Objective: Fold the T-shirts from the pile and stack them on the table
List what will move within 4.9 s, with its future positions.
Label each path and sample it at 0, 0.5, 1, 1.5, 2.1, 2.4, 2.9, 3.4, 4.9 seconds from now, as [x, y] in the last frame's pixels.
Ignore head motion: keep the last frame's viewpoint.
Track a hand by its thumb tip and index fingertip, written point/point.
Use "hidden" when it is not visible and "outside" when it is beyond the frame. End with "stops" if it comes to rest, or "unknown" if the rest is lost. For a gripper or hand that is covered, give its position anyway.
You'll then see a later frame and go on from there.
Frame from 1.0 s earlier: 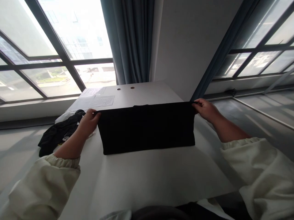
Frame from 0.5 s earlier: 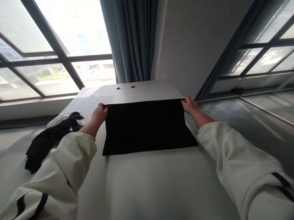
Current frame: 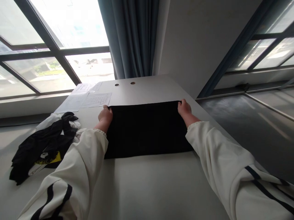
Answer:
left hand: [111, 108]/[108, 107] [115, 112]/[113, 110] [144, 116]/[141, 111] unknown
right hand: [179, 103]/[180, 102] [176, 106]/[178, 103] [145, 116]/[144, 110] stops

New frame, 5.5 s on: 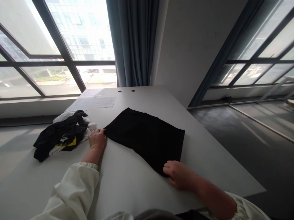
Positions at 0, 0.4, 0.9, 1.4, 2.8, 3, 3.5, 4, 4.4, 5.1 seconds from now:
plain black T-shirt: [148, 137] [148, 138] [149, 137] [147, 138] [146, 142] [148, 148] [146, 142] [159, 142] [162, 138] [164, 143]
left hand: [104, 134]/[105, 131] [134, 154]/[141, 148] [128, 149]/[130, 142] [134, 154]/[137, 147] [120, 132]/[123, 128] [124, 137]/[128, 133] [117, 126]/[116, 124] [140, 129]/[141, 126] [174, 162]/[180, 158] [177, 188]/[180, 174]
right hand: [172, 177]/[170, 179] [175, 170]/[172, 169] [166, 134]/[165, 134] [151, 123]/[150, 119] [133, 115]/[127, 108] [129, 117]/[124, 116] [136, 108]/[135, 109] [160, 106]/[157, 106] [184, 125]/[178, 124] [183, 132]/[176, 130]

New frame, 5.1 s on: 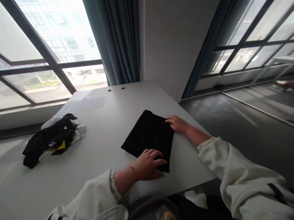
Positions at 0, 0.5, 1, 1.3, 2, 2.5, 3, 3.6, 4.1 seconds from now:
plain black T-shirt: [151, 136] [151, 138] [150, 141] [134, 144] stops
left hand: [163, 176]/[166, 163] [146, 161]/[149, 150] [123, 145]/[122, 145] [107, 130]/[107, 130] [131, 134]/[130, 127] [123, 133]/[119, 127] [111, 134]/[105, 130] [114, 135]/[115, 129] [112, 134]/[110, 128]
right hand: [170, 124]/[164, 123] [160, 130]/[156, 124] [162, 124]/[163, 123] [152, 140]/[156, 139] [140, 128]/[140, 122] [139, 127]/[142, 121] [145, 124]/[150, 117] [143, 126]/[145, 120] [149, 122]/[150, 117]

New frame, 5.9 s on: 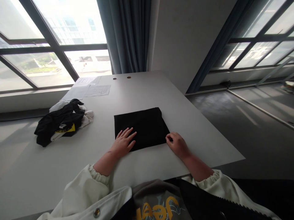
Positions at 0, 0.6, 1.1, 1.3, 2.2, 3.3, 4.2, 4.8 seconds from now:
right hand: [167, 138]/[166, 140] [166, 138]/[166, 140] [169, 136]/[168, 139] [169, 135]/[169, 138] [182, 126]/[183, 131] [186, 121]/[187, 114] [149, 132]/[149, 122] [144, 119]/[145, 111]

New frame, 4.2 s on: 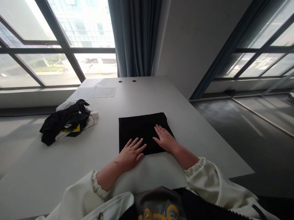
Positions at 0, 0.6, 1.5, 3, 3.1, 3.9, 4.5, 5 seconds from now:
left hand: [143, 154]/[147, 145] [143, 131]/[144, 129] [128, 124]/[126, 118] [121, 133]/[122, 125] [121, 133]/[122, 125] [121, 133]/[121, 125] [121, 133]/[122, 125] [121, 134]/[124, 129]
right hand: [153, 137]/[154, 127] [149, 123]/[150, 115] [152, 120]/[154, 115] [165, 132]/[163, 126] [165, 132]/[163, 126] [165, 132]/[164, 125] [168, 121]/[167, 119] [160, 119]/[157, 116]

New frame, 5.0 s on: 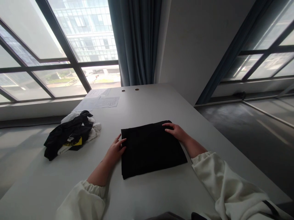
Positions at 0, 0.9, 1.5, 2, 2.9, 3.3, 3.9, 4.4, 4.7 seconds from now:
plain black T-shirt: [150, 149] [150, 147] [154, 135] [169, 109] [170, 107] stops
left hand: [124, 147]/[126, 140] [124, 144]/[125, 140] [129, 133]/[130, 126] [152, 113]/[152, 105] [164, 122]/[169, 118] [164, 124]/[170, 120] [165, 125]/[170, 119] [163, 129]/[167, 123] [160, 135]/[162, 129]
right hand: [165, 130]/[162, 126] [166, 130]/[163, 125] [168, 125]/[164, 121] [183, 105]/[180, 102] [178, 112]/[178, 109] [174, 106]/[176, 102] [175, 103]/[180, 101] [168, 113]/[169, 110] [169, 118]/[169, 114]

